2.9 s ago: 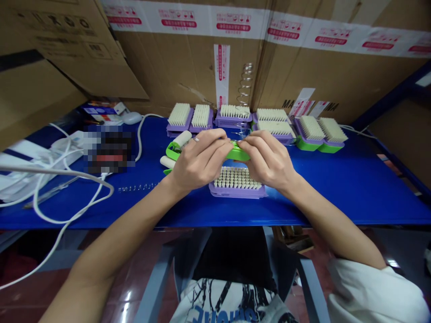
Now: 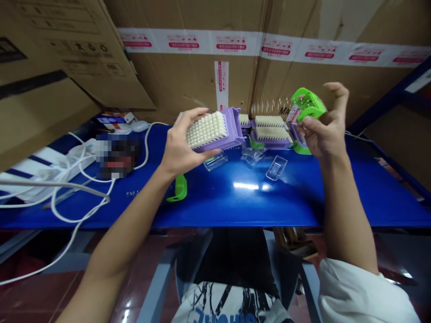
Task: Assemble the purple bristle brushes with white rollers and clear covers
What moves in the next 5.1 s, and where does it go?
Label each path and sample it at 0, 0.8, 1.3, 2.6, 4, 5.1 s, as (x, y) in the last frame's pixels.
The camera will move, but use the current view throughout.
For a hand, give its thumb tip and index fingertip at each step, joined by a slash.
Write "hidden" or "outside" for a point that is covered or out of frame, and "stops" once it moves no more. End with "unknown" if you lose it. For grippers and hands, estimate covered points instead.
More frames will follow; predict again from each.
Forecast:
purple bristle brush: (214, 131) (224, 144) (225, 145) (210, 131) (221, 139) (199, 134)
green end cap with spring: (308, 105) (262, 138) (259, 141) (258, 137) (261, 150) (199, 174)
left hand: (226, 156)/(211, 113) (234, 161)/(226, 132) (234, 164)/(227, 133) (211, 141)/(203, 125) (229, 155)/(214, 134) (208, 146)/(207, 131)
right hand: (298, 122)/(315, 85) (255, 162)/(257, 119) (250, 167)/(254, 123) (247, 155)/(248, 119) (237, 166)/(244, 121) (269, 124)/(271, 133)

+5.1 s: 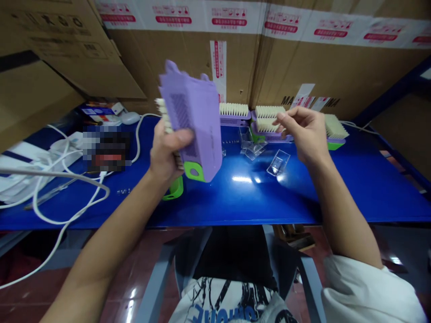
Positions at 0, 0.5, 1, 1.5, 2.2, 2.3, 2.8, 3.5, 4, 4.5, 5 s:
purple bristle brush: (192, 124) (234, 170) (228, 171) (228, 171) (234, 152) (233, 157) (233, 163) (230, 157) (241, 162) stops
green end cap with spring: (194, 170) (204, 178) (211, 184) (211, 184) hidden hidden hidden hidden hidden hidden hidden
white roller: hidden hidden hidden (232, 145) (273, 142) (270, 152) (263, 152) (240, 136) (252, 133) (251, 136) (250, 137)
left hand: (203, 138)/(203, 120) (238, 179)/(243, 150) (185, 138)/(183, 130) (236, 141)/(222, 129) (239, 170)/(243, 128) (239, 171)/(244, 131) (241, 172)/(249, 135) (257, 175)/(226, 130) (252, 169)/(237, 132) (258, 175)/(236, 133) (261, 177)/(237, 130)
right hand: (273, 112)/(275, 123) (255, 139)/(250, 139) (260, 133)/(253, 137) (228, 166)/(226, 124) (277, 166)/(262, 125) (279, 173)/(260, 135) (269, 169)/(251, 135) (251, 153)/(246, 125) (252, 141)/(255, 124) (252, 145)/(257, 131) (248, 145)/(253, 128)

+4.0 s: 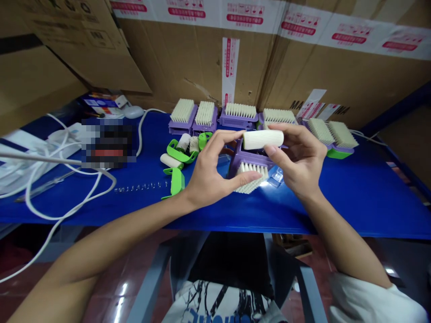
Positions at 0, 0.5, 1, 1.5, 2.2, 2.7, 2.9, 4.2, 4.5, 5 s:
purple bristle brush: (251, 169) (248, 169) (249, 170) (247, 175) (244, 173) (237, 175) (238, 175) (238, 174) (239, 169) (238, 164)
white roller: (263, 139) (263, 142) (262, 143) (256, 145) (250, 146) (241, 148) (248, 148) (239, 152) (239, 144) (240, 135)
clear plastic cover: (254, 141) (254, 141) (254, 141) (254, 141) (254, 141) (254, 141) (254, 141) (254, 141) (265, 152) (328, 107)
left hand: (260, 176)/(248, 137) (267, 183)/(247, 138) (270, 186)/(248, 135) (255, 149)/(278, 137) (246, 157)/(272, 145) (249, 157)/(266, 145) (251, 159)/(278, 143) (236, 168)/(239, 117) (245, 155)/(242, 138) (237, 143)/(242, 136)
right hand: (264, 147)/(267, 129) (265, 152)/(269, 138) (260, 152)/(265, 133) (267, 156)/(256, 128) (252, 167)/(255, 139) (245, 171)/(251, 158) (248, 168)/(252, 159) (269, 156)/(261, 145) (266, 147)/(264, 149) (339, 98)/(311, 98)

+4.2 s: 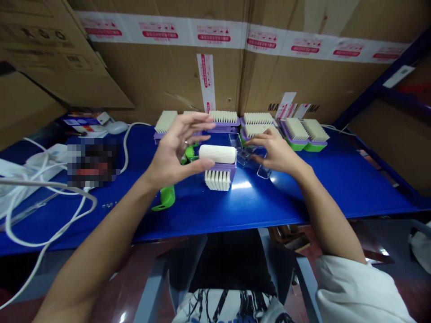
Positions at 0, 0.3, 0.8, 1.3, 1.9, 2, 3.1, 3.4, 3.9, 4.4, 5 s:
purple bristle brush: (220, 175) (221, 170) (221, 165) (219, 167) (220, 166) (219, 164) (162, 109) (174, 118) (227, 111) (223, 119) (226, 122)
green end cap with spring: hidden hidden hidden hidden hidden hidden (171, 138) (175, 141) (204, 117) (206, 123) (208, 129)
white roller: (218, 154) (220, 148) (220, 139) (221, 140) (223, 140) (220, 138) (161, 70) (168, 79) (238, 111) (235, 121) hidden
clear plastic cover: (241, 151) (246, 152) (291, 108) (221, 140) (220, 139) (221, 138) (160, 65) (168, 74) (240, 111) (236, 121) hidden
purple bristle brush: (224, 120) (224, 120) (224, 120) (224, 120) (224, 120) (224, 120) (220, 121) (222, 100) (307, 92) (287, 104) (266, 119)
left hand: (217, 170)/(214, 124) (225, 157)/(223, 142) (217, 147)/(223, 140) (225, 162)/(225, 143) (223, 181)/(223, 137) (221, 178)/(217, 135) (145, 100)/(174, 103) (170, 111)/(183, 111) (214, 120)/(222, 109) (214, 126)/(220, 112) (221, 132)/(227, 114)
right hand: (252, 155)/(244, 146) (249, 148)/(247, 150) (300, 99)/(280, 100) (216, 146)/(203, 132) (209, 147)/(203, 133) (230, 104)/(214, 107) (225, 135)/(224, 112) (227, 114)/(229, 90) (288, 112)/(315, 91) (278, 119)/(294, 92) (261, 133)/(272, 110)

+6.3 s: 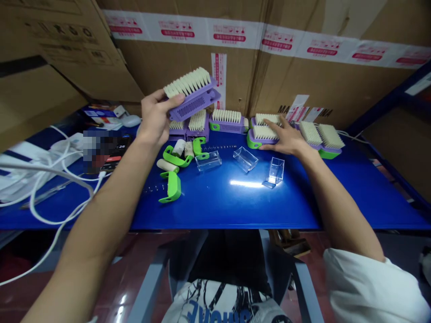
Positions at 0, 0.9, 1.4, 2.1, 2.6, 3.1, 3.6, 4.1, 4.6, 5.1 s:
purple bristle brush: (193, 94) (194, 99) (213, 114) (240, 176) (240, 173) (240, 173) (239, 175) (279, 129) (277, 130) (268, 138)
green end cap with spring: (199, 148) (199, 148) (199, 148) (199, 148) (199, 148) (199, 147) (204, 139) (188, 108) (199, 115) (224, 136)
left hand: (194, 98)/(183, 92) (198, 103)/(186, 95) (209, 121)/(207, 108) (232, 187)/(235, 163) (198, 136)/(193, 133) (201, 155)/(201, 127) (213, 151)/(204, 116) (200, 122)/(190, 79) (212, 136)/(206, 94) (233, 157)/(232, 118)

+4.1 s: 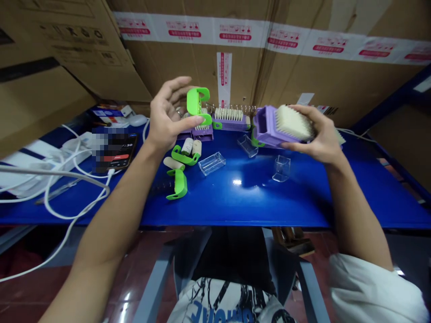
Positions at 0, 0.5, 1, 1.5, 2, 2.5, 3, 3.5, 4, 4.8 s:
purple bristle brush: (284, 127) (282, 128) (273, 136) (269, 140) (328, 93) (302, 115) (269, 131) (269, 129) (274, 123) (268, 126)
green end cap with spring: (197, 105) (208, 112) (232, 132) (233, 137) (212, 115) (236, 135) (241, 136) (233, 133) (224, 131) (224, 133)
left hand: (208, 119)/(198, 77) (219, 133)/(213, 93) (240, 154)/(238, 116) (238, 161)/(238, 120) (218, 141)/(212, 100) (240, 156)/(238, 116) (240, 159)/(249, 131) (246, 162)/(237, 113) (239, 162)/(233, 111) (237, 165)/(227, 113)
right hand: (277, 148)/(284, 110) (276, 146)/(284, 116) (264, 155)/(267, 124) (259, 161)/(263, 126) (324, 108)/(312, 98) (320, 106)/(300, 104) (287, 116)/(277, 120) (269, 156)/(281, 103) (271, 144)/(287, 117) (268, 150)/(284, 122)

